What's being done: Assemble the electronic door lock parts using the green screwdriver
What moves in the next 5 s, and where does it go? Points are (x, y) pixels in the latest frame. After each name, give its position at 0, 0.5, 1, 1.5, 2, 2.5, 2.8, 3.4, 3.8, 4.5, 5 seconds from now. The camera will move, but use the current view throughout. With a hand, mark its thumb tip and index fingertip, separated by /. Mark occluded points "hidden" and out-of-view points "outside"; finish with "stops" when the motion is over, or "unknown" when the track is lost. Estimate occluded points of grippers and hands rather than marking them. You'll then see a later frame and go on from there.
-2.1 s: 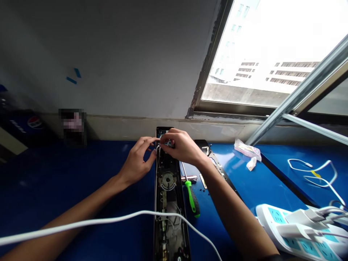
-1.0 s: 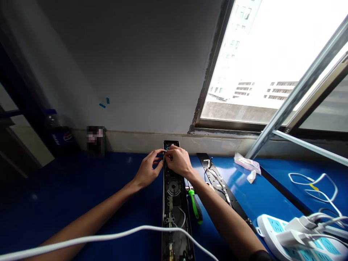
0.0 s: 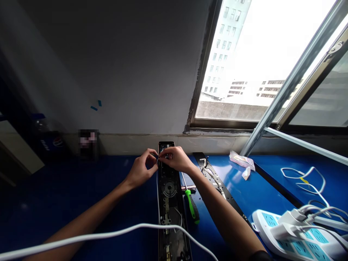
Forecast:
left hand: (160, 163)/(158, 157) (156, 160)/(157, 155) (156, 158)/(156, 152) (156, 157)/(158, 156) (162, 165)/(164, 159) (164, 168)/(166, 161) stops
right hand: (161, 159)/(158, 158) (163, 162)/(158, 158) (162, 161)/(159, 162) (168, 159)/(163, 159) (166, 160)/(167, 162) (175, 167)/(174, 161) (176, 167)/(171, 161) (177, 167)/(174, 165) (178, 166)/(174, 161) (174, 168)/(170, 162) (175, 170)/(169, 165)

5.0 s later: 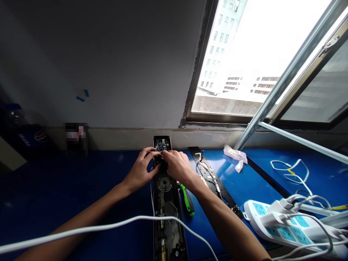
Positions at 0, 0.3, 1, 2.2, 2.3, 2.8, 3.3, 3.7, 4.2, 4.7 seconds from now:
green and black screwdriver: (185, 194) (185, 194) (185, 194) (185, 194) (185, 194) (185, 194) (185, 176) (184, 143) (176, 141) (177, 142)
left hand: (159, 164)/(162, 156) (159, 164)/(161, 156) (159, 164)/(161, 156) (159, 164)/(162, 157) (159, 164)/(162, 157) (159, 165)/(162, 157) (159, 165)/(162, 157) (157, 162)/(160, 152) (161, 170)/(169, 161) (161, 170)/(169, 161)
right hand: (170, 165)/(165, 160) (171, 166)/(165, 164) (172, 161)/(171, 158) (173, 157)/(174, 162) (175, 156)/(176, 160) (179, 181)/(181, 178) unknown

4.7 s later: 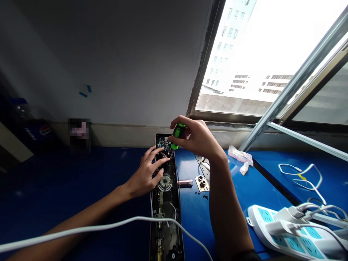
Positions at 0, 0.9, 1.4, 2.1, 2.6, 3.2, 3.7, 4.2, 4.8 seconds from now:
green and black screwdriver: (176, 141) (170, 147) hidden hidden hidden hidden (179, 150) (182, 151) (182, 151)
right hand: (170, 139)/(172, 131) (162, 140)/(167, 136) (168, 140)/(167, 138) (174, 143)/(161, 134) (168, 142)/(162, 135) (170, 140)/(167, 136) (174, 142)/(166, 130) (172, 139)/(170, 133) (175, 141)/(171, 133)

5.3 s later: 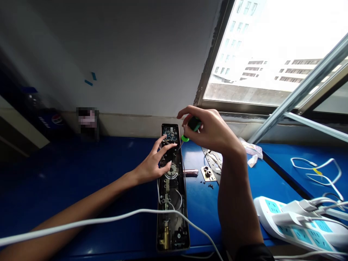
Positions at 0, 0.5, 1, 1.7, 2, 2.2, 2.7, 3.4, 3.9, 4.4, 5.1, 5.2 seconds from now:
green and black screwdriver: (187, 135) (185, 130) (189, 131) (232, 140) (233, 141) (233, 141) (228, 141) (220, 144) (216, 143) (217, 144) (210, 133) (204, 129)
left hand: (170, 162)/(176, 145) (170, 162)/(177, 145) (171, 158)/(174, 145) (196, 162)/(196, 167) (198, 165)/(199, 168) (200, 166)/(200, 168) (200, 175)/(184, 176) (200, 182)/(186, 184) (201, 180)/(185, 184) (203, 181)/(187, 184) (186, 157)/(184, 159) (174, 151)/(177, 151)
right hand: (184, 128)/(178, 122) (180, 131)/(176, 120) (189, 127)/(181, 118) (231, 135)/(224, 126) (232, 136)/(226, 129) (232, 137)/(226, 129) (227, 137)/(221, 129) (217, 140)/(210, 131) (213, 139)/(206, 131) (214, 140)/(207, 132) (208, 129)/(203, 114) (203, 124)/(201, 108)

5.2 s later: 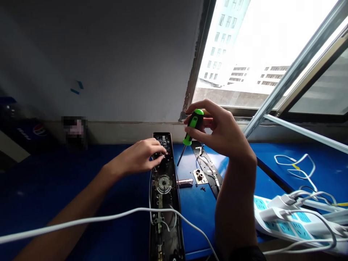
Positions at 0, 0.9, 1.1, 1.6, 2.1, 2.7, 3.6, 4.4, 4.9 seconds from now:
green and black screwdriver: (189, 136) (157, 143) (157, 144) (159, 145) (157, 144) (160, 144) (160, 145) (162, 146) (160, 143)
left hand: (165, 157)/(167, 156) (149, 167)/(156, 164) (153, 165)/(154, 157) (155, 171)/(160, 157) (156, 173)/(159, 162) (157, 174)/(160, 165) (157, 174)/(159, 166) (157, 174)/(160, 163) unknown
right hand: (187, 131)/(186, 116) (153, 142)/(150, 132) (150, 143)/(152, 135) (151, 139)/(157, 132) (153, 141)/(150, 133) (160, 140)/(150, 133) (161, 140)/(149, 132) (160, 143)/(150, 134) (156, 143)/(148, 136)

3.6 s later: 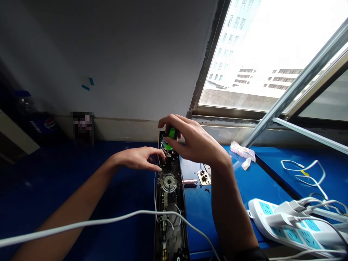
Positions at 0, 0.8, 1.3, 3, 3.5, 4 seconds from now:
right hand: (170, 138)/(159, 129) (169, 140)/(160, 131) (165, 141)/(158, 133) (167, 140)/(165, 132) stops

